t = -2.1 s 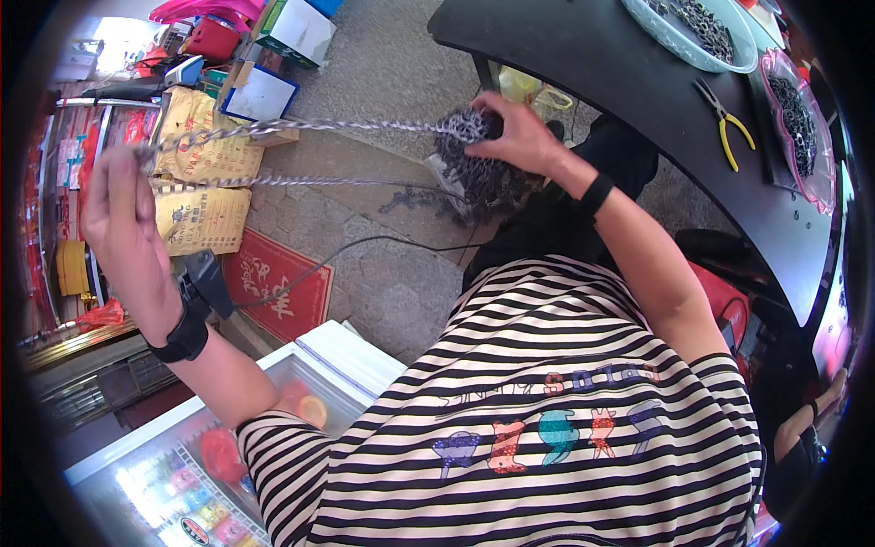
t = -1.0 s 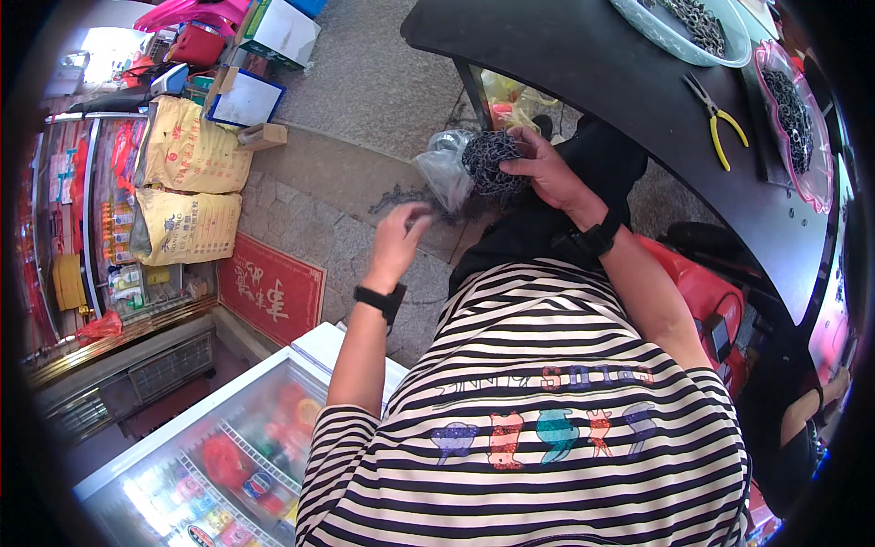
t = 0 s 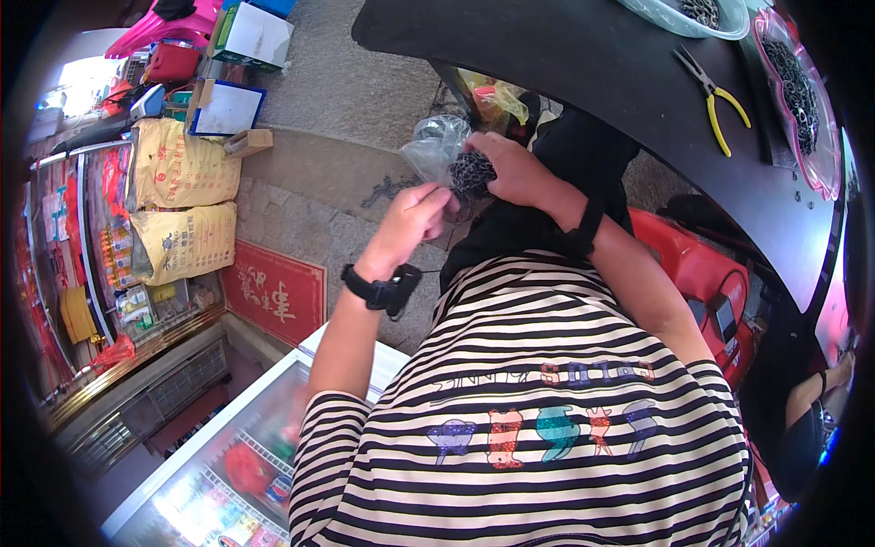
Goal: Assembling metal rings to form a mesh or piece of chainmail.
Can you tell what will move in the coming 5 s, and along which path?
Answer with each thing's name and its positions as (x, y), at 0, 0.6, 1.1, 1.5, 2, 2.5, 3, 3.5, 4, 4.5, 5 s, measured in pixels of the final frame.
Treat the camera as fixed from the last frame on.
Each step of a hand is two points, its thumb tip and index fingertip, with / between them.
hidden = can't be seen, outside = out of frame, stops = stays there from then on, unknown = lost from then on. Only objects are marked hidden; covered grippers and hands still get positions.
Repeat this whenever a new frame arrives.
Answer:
dark metal chain: (472, 174) (457, 162) (442, 153) (433, 159) (430, 175) (445, 168) (478, 174) (478, 137) (399, 144) (386, 149) (355, 130)
left hand: (443, 190)/(451, 207) (406, 196)/(395, 209) (403, 207)/(396, 221) (401, 221)/(395, 235) (384, 238)/(381, 252) (373, 198)/(380, 204) (146, 167)/(186, 154) (147, 219)/(172, 199) (396, 166)/(384, 140) (349, 151)/(336, 160) (268, 137)/(274, 136)
right hand: (489, 178)/(470, 149) (484, 152)/(464, 139) (463, 135)/(455, 130) (457, 141)/(446, 132) (444, 155)/(438, 148) (451, 183)/(437, 149) (482, 149)/(460, 125) (482, 129)/(464, 104) (406, 141)/(372, 121) (417, 110)/(393, 97) (378, 81)/(357, 71)

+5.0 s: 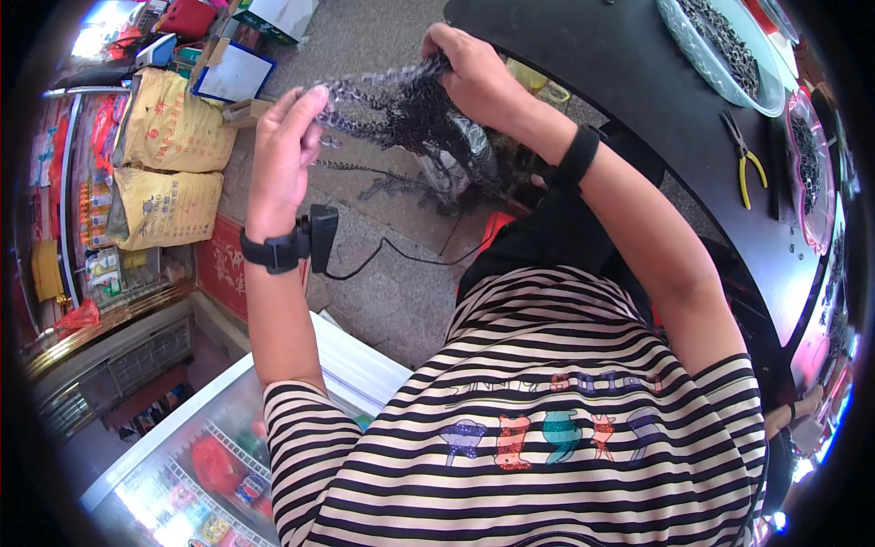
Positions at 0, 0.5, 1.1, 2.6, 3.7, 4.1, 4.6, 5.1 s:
dark metal chain: (417, 112) (465, 146) (605, 165) (685, 148) (715, 143) (698, 120) (665, 108) (662, 105)
pink scalloped bowl of rings: (808, 167) (808, 167) (808, 167) (808, 167) (808, 167) (808, 167) (808, 167) (783, 154)
left hand: (322, 95)/(327, 96) (302, 106)/(338, 57) (602, 132)/(628, 98) (677, 142)/(681, 142) (720, 123)/(721, 130) (698, 115)/(695, 121) (666, 101)/(661, 105) (661, 104)/(656, 107)
right hand: (448, 68)/(429, 52) (469, 92)/(452, 79) (618, 157)/(603, 147) (703, 174)/(704, 138) (791, 188)/(757, 130) (786, 200)/(745, 132) (827, 234)/(838, 245) (804, 219)/(799, 217)

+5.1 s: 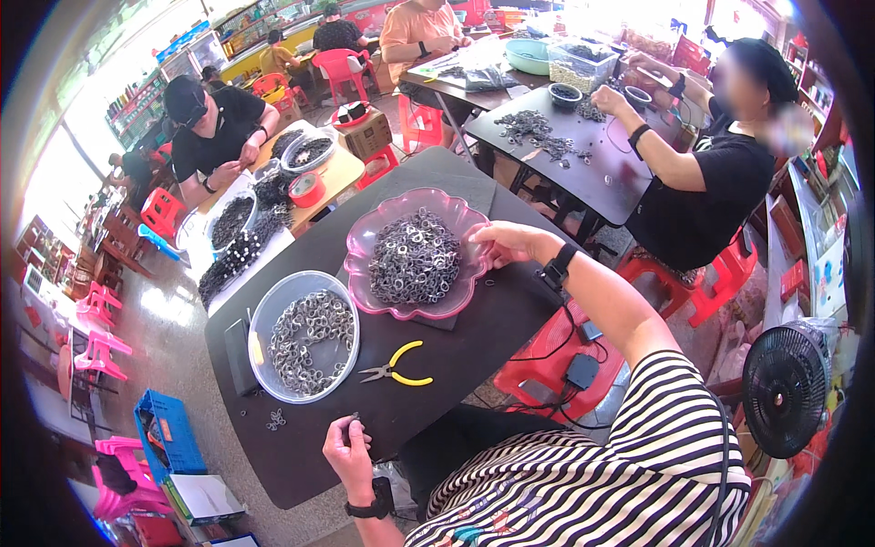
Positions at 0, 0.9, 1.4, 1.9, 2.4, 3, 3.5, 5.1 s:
dark metal chain: (355, 418) (362, 424) (367, 425) (370, 428) (370, 431) (369, 426) (358, 418) (377, 425)
pink scalloped bowl of rings: (417, 254) (481, 107) (490, 107) (484, 94) (448, 80) hidden hidden hidden
left hand: (354, 422)/(357, 422) (361, 427)/(362, 427) (367, 428)/(365, 431) (369, 431)/(368, 433) (369, 434)/(368, 435) (368, 430)/(367, 431) (356, 423)/(359, 421) (371, 429)/(376, 428)
right hand: (472, 240)/(472, 241) (508, 121)/(500, 124) (513, 119)/(506, 121) (498, 103)/(500, 106) (467, 80)/(463, 90) (388, 168)/(381, 161) (408, 328)/(394, 311) (382, 421)/(378, 416)

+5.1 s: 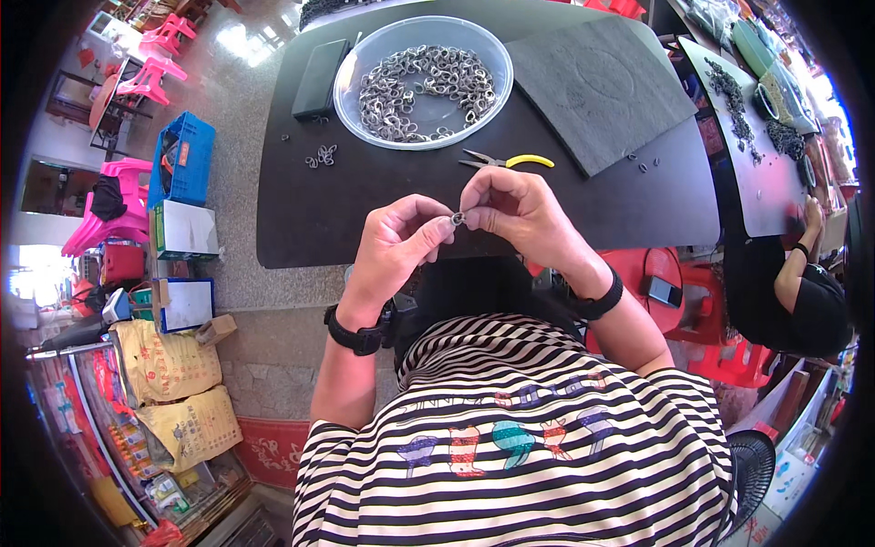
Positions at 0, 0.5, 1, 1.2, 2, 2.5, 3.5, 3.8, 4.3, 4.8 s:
dark metal chain: (457, 219) (461, 210) (464, 202) (469, 204) (420, 232) (396, 246) (381, 220) (386, 205) (383, 223) (394, 255)
dark gray foam mat: (599, 90) (599, 90) (599, 90) (599, 90) outside (574, 9) (585, 80) (575, 76) (564, 75) (564, 75)
clear round bowl of rings: (422, 83) (422, 83) (422, 83) (422, 83) (422, 83) (422, 83) (417, 78) (423, 64) stops
yellow-handled pliers: (506, 163) (506, 163) (506, 163) (506, 163) (506, 163) (506, 163) (506, 163) (506, 163) (503, 171) (511, 180)
left hand: (448, 219)/(451, 222) (458, 212)/(461, 216) (457, 203)/(459, 203) (460, 205)/(462, 205) (421, 200)/(422, 202) (392, 236)/(393, 236) (378, 135)/(394, 147) (386, 127)/(400, 136) (376, 151)/(401, 156) (388, 215)/(399, 184)
right hand: (466, 217)/(465, 209) (471, 212)/(464, 200) (469, 208)/(469, 191) (472, 215)/(472, 197) outside (574, 26)/(572, 22) (547, 146)/(534, 104) (523, 146)/(506, 105) (497, 190)/(501, 161) (504, 205)/(511, 168)

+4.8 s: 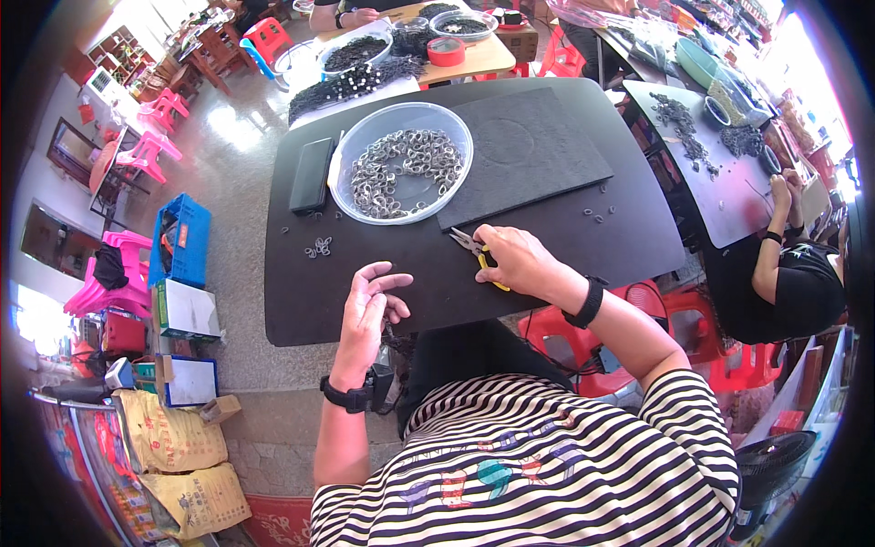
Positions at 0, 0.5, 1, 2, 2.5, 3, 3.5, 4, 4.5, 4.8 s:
dark metal chain: (388, 328) (399, 342) hidden hidden hidden hidden hidden hidden (416, 326) (411, 317)
pink scalloped bowl of rings: hidden hidden hidden (614, 29) (614, 32) (592, 21) outside hidden hidden hidden
yellow-handled pliers: (481, 253) (482, 277) (461, 249) (601, 75) (611, 72) (593, 62) (636, 36) (446, 175) (428, 286) (431, 287)
left hand: (381, 294)/(387, 267) (393, 306)/(401, 276) (410, 310)/(391, 253) (387, 303)/(383, 277) (388, 304)/(384, 276) (385, 303)/(379, 277) (388, 297)/(385, 268) (376, 289)/(345, 235) (414, 312)/(375, 237) (414, 322)/(379, 257)
right hand: (480, 275)/(482, 242) (478, 292)/(481, 280) (450, 274)/(452, 264) (630, 38)/(630, 52) (630, 50)/(628, 51) (627, 35)/(627, 37) (631, 21)/(626, 20) (440, 201)/(427, 185) (420, 309)/(410, 289) (419, 317)/(413, 291)

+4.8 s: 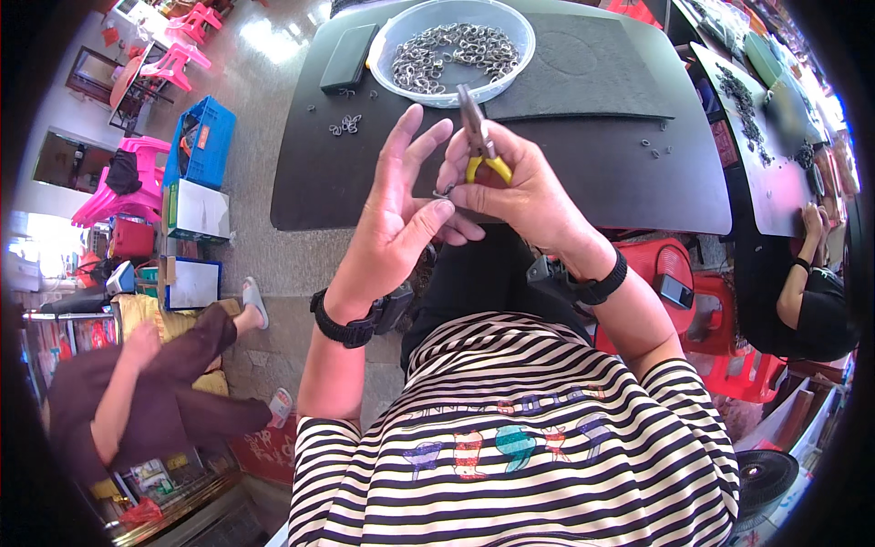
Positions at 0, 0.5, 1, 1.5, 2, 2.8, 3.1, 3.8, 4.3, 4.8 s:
dark metal chain: (443, 194) (441, 194) (442, 195) (429, 188) (423, 195) (429, 203) (429, 205) (449, 211) (450, 224) (449, 228)
yellow-handled pliers: (480, 146) (483, 150) (481, 163) (481, 196) (470, 202) (477, 210) (478, 211) (478, 187) (478, 182) (469, 192)
left hand: (446, 200)/(417, 118) (436, 205)/(433, 185) (442, 207)/(441, 194) (421, 195)/(427, 187) (416, 201)/(425, 193) (426, 213)/(430, 205) (423, 218)/(425, 207) (441, 215)/(448, 216) (439, 235)/(440, 223) (445, 237)/(444, 224)
right hand: (453, 197)/(451, 164) (451, 192)/(454, 160) (455, 199)/(457, 170) (473, 218)/(474, 193) (468, 217)/(465, 190) (469, 225)/(471, 208) (468, 226)/(472, 219) (454, 223)/(454, 196) (472, 218)/(458, 205) (454, 229)/(452, 215)

